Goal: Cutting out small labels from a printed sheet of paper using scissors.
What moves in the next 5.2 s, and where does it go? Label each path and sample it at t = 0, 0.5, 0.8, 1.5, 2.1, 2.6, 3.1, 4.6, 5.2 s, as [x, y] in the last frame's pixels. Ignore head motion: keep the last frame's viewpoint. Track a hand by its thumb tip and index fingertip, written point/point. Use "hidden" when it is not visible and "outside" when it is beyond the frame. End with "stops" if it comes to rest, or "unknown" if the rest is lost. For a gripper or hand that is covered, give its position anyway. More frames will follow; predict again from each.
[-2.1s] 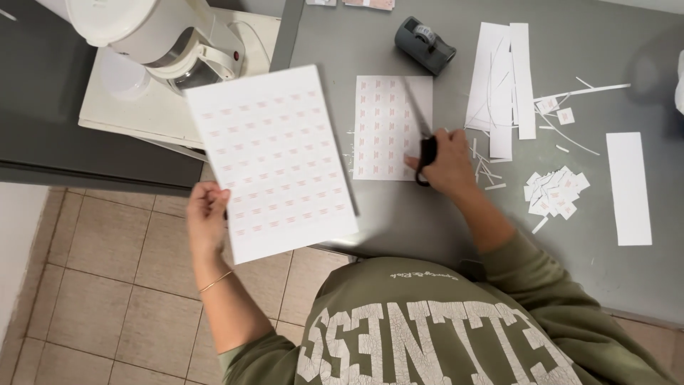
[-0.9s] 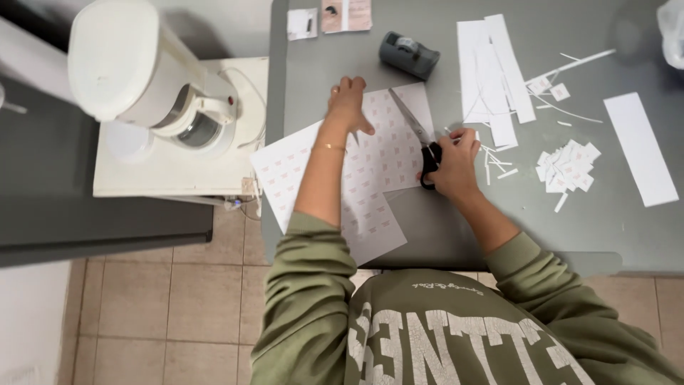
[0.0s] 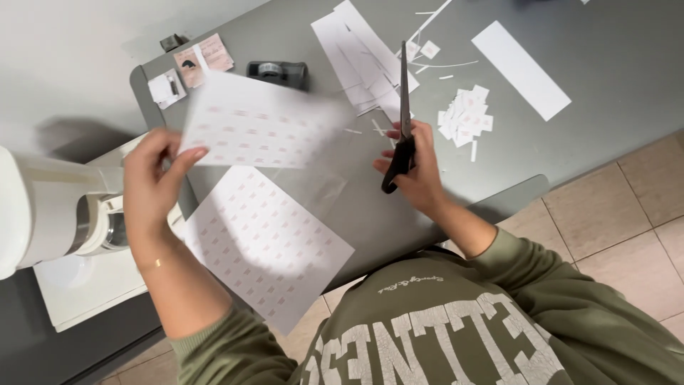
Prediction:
black-handled scissors: [405, 128] [406, 149] [403, 144] [454, 187] [499, 106] [470, 102] [400, 175] [419, 188] [408, 237]
trimmed sheet of larger pink labels: [262, 123] [321, 178] [338, 194] [240, 180] [254, 176] [260, 184] [252, 184] [261, 176] [261, 173]
bunch of thin paper trimmings: [383, 130] [383, 130] [383, 130] [383, 130] [383, 130] [383, 130] [381, 169] [385, 164] [385, 164]
small white paper sliver: [473, 151] [473, 151] [463, 173] [444, 214] hidden hidden hidden [474, 174] [474, 174]
left hand: [206, 152]/[187, 155] [324, 252]/[316, 256] [357, 265]/[358, 272] [306, 225]/[314, 232] [300, 222]/[309, 227] [302, 225]/[310, 229] [295, 224]/[304, 226] [343, 234]/[351, 234] [344, 234]/[353, 224]
right hand: [378, 163]/[393, 128] [373, 183]/[392, 167] [380, 181]/[393, 156] [436, 220]/[461, 203] [477, 142]/[491, 125] [474, 136]/[468, 123] [413, 191]/[400, 193] [404, 225]/[398, 216] [406, 276]/[395, 243]

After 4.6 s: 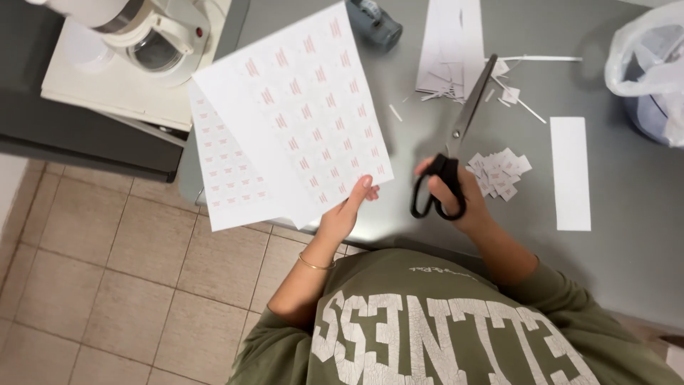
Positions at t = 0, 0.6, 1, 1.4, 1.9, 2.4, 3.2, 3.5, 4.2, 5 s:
black-handled scissors: [454, 144] [432, 193] [417, 201] [418, 201] [421, 200] [476, 162] [426, 196] [414, 196] stops
trimmed sheet of larger pink labels: [297, 112] [300, 106] [314, 101] [316, 102] [323, 100] [345, 106] [319, 88] [330, 92] [338, 96] [339, 95]
left hand: [369, 179]/[375, 183] [374, 175]/[382, 171] [382, 173]/[388, 162] [383, 171]/[388, 158] [390, 175]/[394, 173] [403, 184]/[405, 179] [383, 158]/[386, 152] [388, 164]/[392, 152] [393, 168]/[397, 160] [393, 168]/[395, 159]
right hand: [433, 178]/[427, 170] [425, 228]/[417, 200] [414, 240]/[413, 213] [414, 241]/[412, 208] [413, 239]/[412, 211] [436, 192]/[444, 166] [418, 230]/[413, 202] [403, 238]/[403, 205] [403, 234]/[405, 203] [401, 232]/[404, 206]

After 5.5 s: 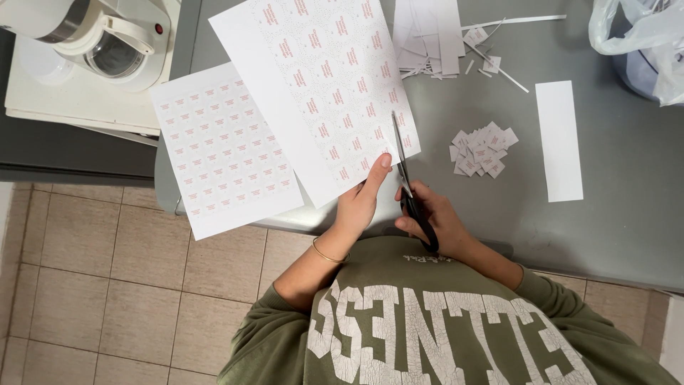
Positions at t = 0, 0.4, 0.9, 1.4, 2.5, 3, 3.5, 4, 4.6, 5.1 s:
black-handled scissors: [406, 184] [407, 184] [409, 182] [416, 175] [421, 166] [425, 165] [428, 160] [407, 163] [410, 155] [413, 150]
trimmed sheet of larger pink labels: [321, 90] [322, 91] [326, 92] [349, 95] [361, 103] [365, 104] [374, 117] [352, 131] [360, 139] [364, 146]
left hand: [384, 162]/[387, 152] [386, 162]/[389, 155] [388, 164]/[391, 155] [402, 173]/[406, 172] [409, 186]/[412, 185] [412, 188]/[415, 183] [415, 196]/[418, 187] [403, 202]/[409, 201] [407, 210]/[410, 203] [409, 214]/[411, 211]
right hand: [395, 222]/[400, 202] [394, 220]/[402, 203] [394, 222]/[408, 209] [400, 212]/[408, 198] [403, 206]/[424, 151] [407, 206]/[423, 156] [412, 204]/[425, 154] [399, 207]/[407, 153] [402, 194]/[409, 149] [400, 189]/[413, 147]

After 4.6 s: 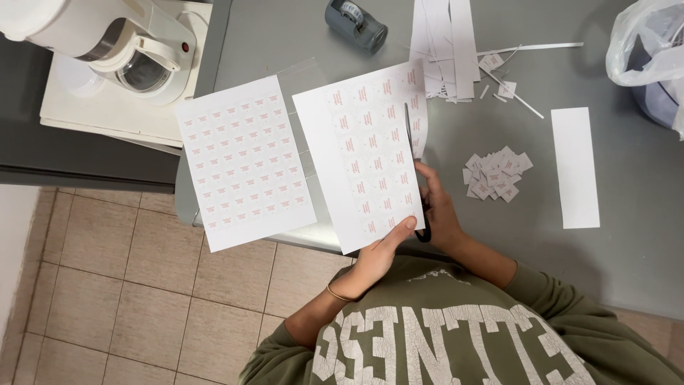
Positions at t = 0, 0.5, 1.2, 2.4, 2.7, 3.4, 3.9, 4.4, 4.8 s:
black-handled scissors: [415, 169] [418, 164] [420, 158] [427, 124] [437, 112] [408, 211] [401, 198] stops
trimmed sheet of larger pink labels: [366, 153] [370, 160] [374, 167] [373, 159] [374, 151] [312, 106] [321, 111] stops
left hand: [411, 223]/[414, 216] [413, 227]/[415, 224] [415, 234]/[419, 230] [406, 225]/[408, 218] [361, 213]/[331, 181] [340, 173]/[321, 144] [350, 182]/[329, 147] stops
right hand: [407, 207]/[414, 163] [405, 202]/[417, 162] [408, 196]/[424, 159] [399, 165]/[402, 135] [403, 158]/[415, 132] [412, 257]/[405, 226] [400, 241]/[397, 213] [402, 244]/[398, 215] [399, 239]/[399, 218]

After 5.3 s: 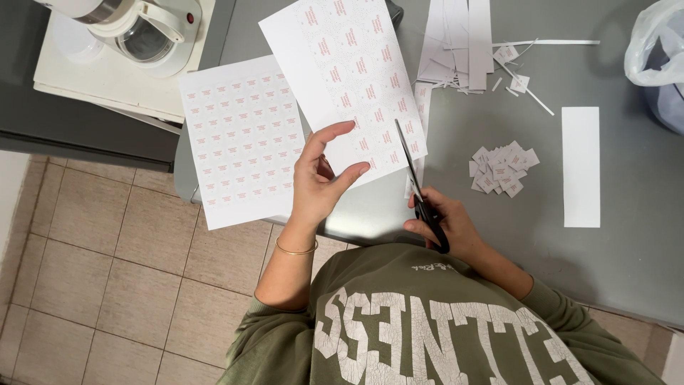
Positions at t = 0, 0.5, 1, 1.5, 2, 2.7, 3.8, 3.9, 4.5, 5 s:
black-handled scissors: [416, 187] [421, 181] [423, 182] [424, 173] [425, 163] [428, 158] [438, 156] [437, 156] [443, 151] [445, 142]
trimmed sheet of larger pink labels: [344, 90] [359, 95] [362, 95] [371, 104] [373, 106] [382, 116] [396, 143] [397, 145] [406, 154] [407, 163]
left hand: [370, 169]/[351, 127] [379, 179]/[364, 134] [383, 179]/[368, 136] [386, 186]/[375, 141] [390, 193]/[377, 147] [394, 202]/[385, 158] [398, 217]/[394, 177] [403, 226]/[401, 182] [407, 231]/[405, 190] [411, 234]/[411, 195]
right hand: [405, 225]/[412, 209] [406, 217]/[412, 202] [409, 216]/[417, 206] [412, 208]/[426, 162] [410, 199]/[428, 156] [415, 202]/[434, 157] [416, 197]/[443, 161] [417, 195]/[445, 158] [426, 189]/[452, 157] [427, 180]/[453, 151]

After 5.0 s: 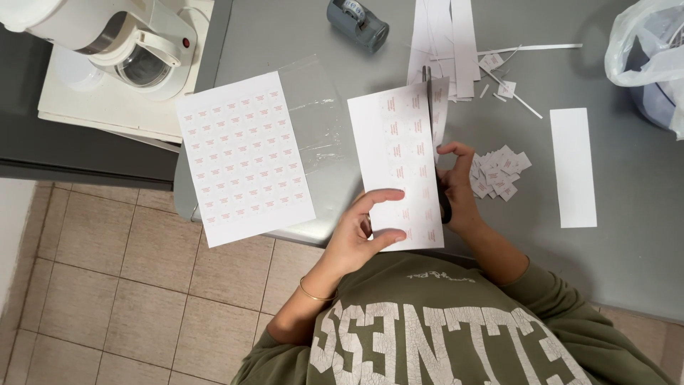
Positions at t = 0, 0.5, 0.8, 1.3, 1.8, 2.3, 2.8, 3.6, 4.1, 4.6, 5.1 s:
black-handled scissors: [434, 144] [428, 127] [432, 129] [404, 202] [403, 200] [406, 199] [406, 194] [411, 190] [412, 184] [416, 177] [424, 171]
trimmed sheet of larger pink labels: [397, 167] [380, 149] [372, 137] [332, 104] [331, 105] [333, 106] [346, 109] [368, 117] [370, 115] [379, 123] [391, 134]
narrow strip of pink labels: [440, 112] [395, 134] [395, 134] [395, 134] [395, 134] [395, 134] [395, 134] hidden hidden hidden hidden
left hand: [404, 237]/[402, 199] [393, 214]/[387, 178] [384, 208]/[379, 182] [364, 183]/[351, 151] [365, 185]/[352, 153] [368, 187]/[355, 153] [373, 192]/[363, 156] [385, 207]/[379, 169] [389, 210]/[382, 171] [394, 215]/[391, 178] [399, 225]/[399, 186]
right hand: [418, 183]/[442, 153] [422, 157]/[411, 145] [409, 165]/[416, 142] [405, 248]/[400, 218] [403, 246]/[400, 217] [399, 240]/[404, 220] [395, 229]/[401, 212] [399, 222]/[414, 180] [399, 218]/[413, 176] [405, 215]/[420, 170] [412, 213]/[429, 168]

